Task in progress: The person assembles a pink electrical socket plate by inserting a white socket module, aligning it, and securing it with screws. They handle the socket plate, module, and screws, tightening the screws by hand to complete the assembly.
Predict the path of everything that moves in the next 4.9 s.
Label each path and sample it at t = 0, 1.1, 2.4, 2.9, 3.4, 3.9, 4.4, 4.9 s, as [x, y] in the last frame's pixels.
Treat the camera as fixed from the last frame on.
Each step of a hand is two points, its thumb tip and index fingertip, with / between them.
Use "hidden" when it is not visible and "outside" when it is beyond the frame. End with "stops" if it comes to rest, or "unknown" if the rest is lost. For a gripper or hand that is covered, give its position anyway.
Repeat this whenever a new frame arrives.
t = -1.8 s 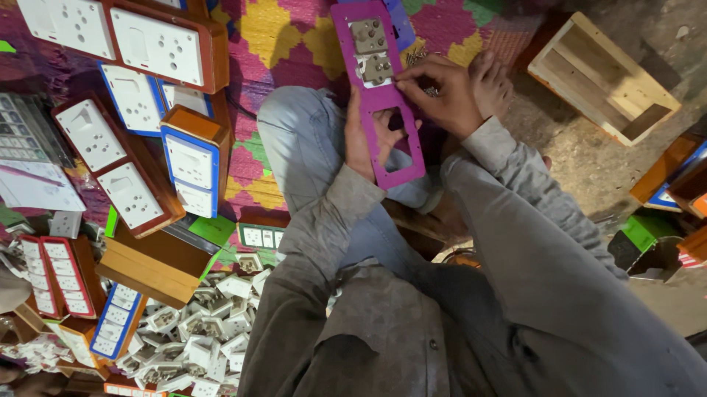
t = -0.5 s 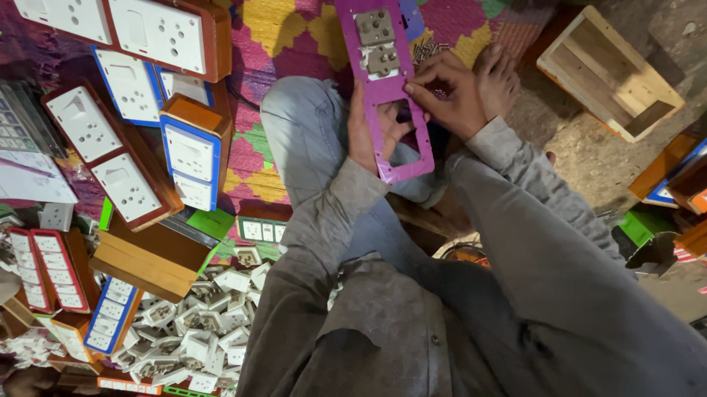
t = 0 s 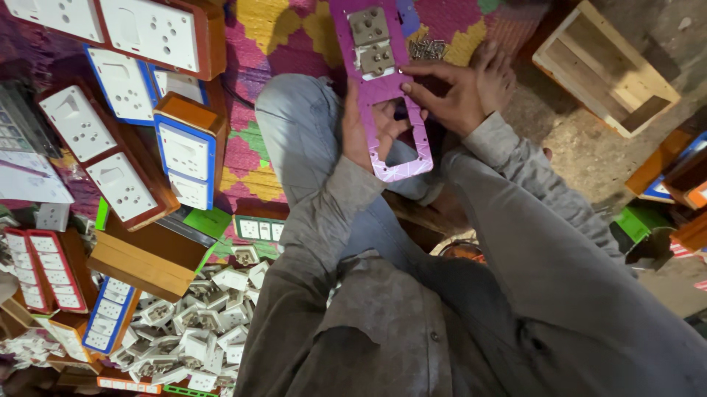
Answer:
pink socket plate with white socket module: [382, 83] [389, 83] [402, 80] [407, 82] [415, 88] [463, 74] [411, 116] [416, 122]
left hand: [350, 82]/[386, 68] [354, 80]/[390, 64] [367, 82]/[406, 67] [371, 90]/[418, 77] [371, 108]/[424, 91] [454, 121]/[423, 73] [400, 59]/[401, 41] [408, 69]/[410, 55]
right hand: [409, 90]/[405, 69] [416, 87]/[416, 73] [427, 98]/[439, 69] [434, 106]/[442, 92] [439, 125]/[470, 85] [470, 82]/[480, 42] [442, 110]/[429, 96] [450, 63]/[448, 52]

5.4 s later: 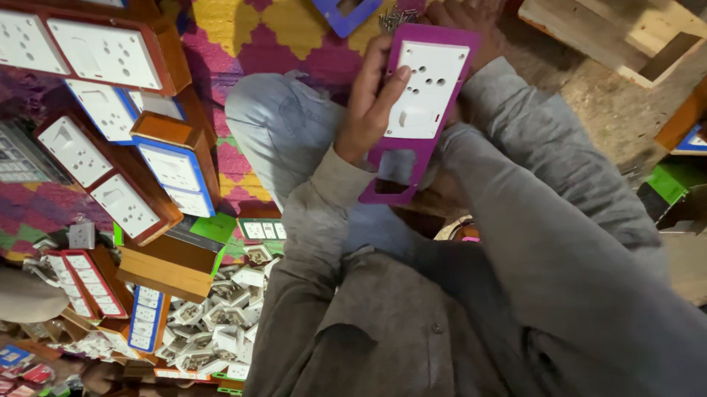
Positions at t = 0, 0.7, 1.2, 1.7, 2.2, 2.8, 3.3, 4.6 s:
left hand: [406, 72]/[408, 39] [415, 71]/[418, 36] [424, 74]/[425, 37] [424, 72]/[421, 32] [426, 81]/[418, 35] [433, 84]/[424, 41] [439, 78]/[431, 31] [477, 101]/[475, 25]
right hand: [422, 36]/[427, 19] [424, 35]/[429, 14] outside [501, 6]/[501, 12] [432, 61]/[442, 48] [433, 66]/[447, 54] [444, 57]/[446, 39] [486, 66]/[489, 46]

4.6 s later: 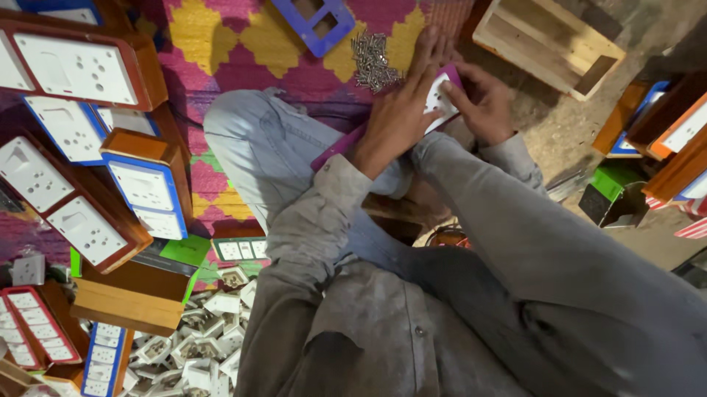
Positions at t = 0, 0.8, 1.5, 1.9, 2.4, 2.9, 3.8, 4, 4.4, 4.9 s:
left hand: [442, 116]/[436, 48] [432, 104]/[430, 68] [424, 96]/[423, 77] [424, 96]/[426, 75] [425, 95]/[426, 67] [431, 100]/[424, 68] [438, 88]/[429, 47] [437, 82]/[429, 40] [430, 83]/[427, 60] [429, 84]/[424, 61]
right hand: [448, 85]/[448, 67] [439, 89]/[438, 72] [435, 88]/[434, 78] [434, 90]/[435, 78] [432, 91]/[433, 71] [421, 117]/[442, 73] [414, 120]/[428, 78] stops

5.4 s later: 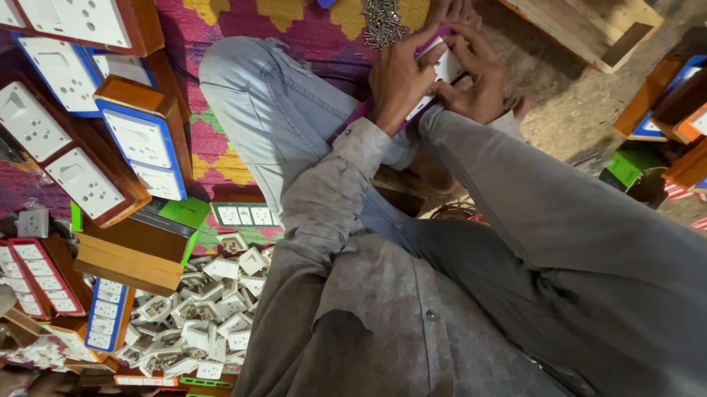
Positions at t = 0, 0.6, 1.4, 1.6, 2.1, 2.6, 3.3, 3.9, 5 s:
pink socket plate with white socket module: [407, 94] [406, 93] [405, 94] [410, 96] [413, 92] [413, 88] [402, 87] [425, 83] [317, 96]
left hand: [445, 48]/[436, 31] [443, 46]/[435, 30] [442, 56]/[437, 16] [436, 68]/[434, 27] [435, 72]/[435, 33] [432, 72]/[435, 27] [434, 91]/[423, 29] [451, 86]/[429, 48] [485, 285]/[598, 334]
right hand: [420, 85]/[440, 41] [419, 88]/[437, 43] [424, 91]/[440, 41] [433, 76]/[445, 40] [443, 53]/[458, 21] [441, 49]/[445, 28] [438, 37]/[446, 20] [492, 32]/[494, 28] [601, 294]/[630, 317]

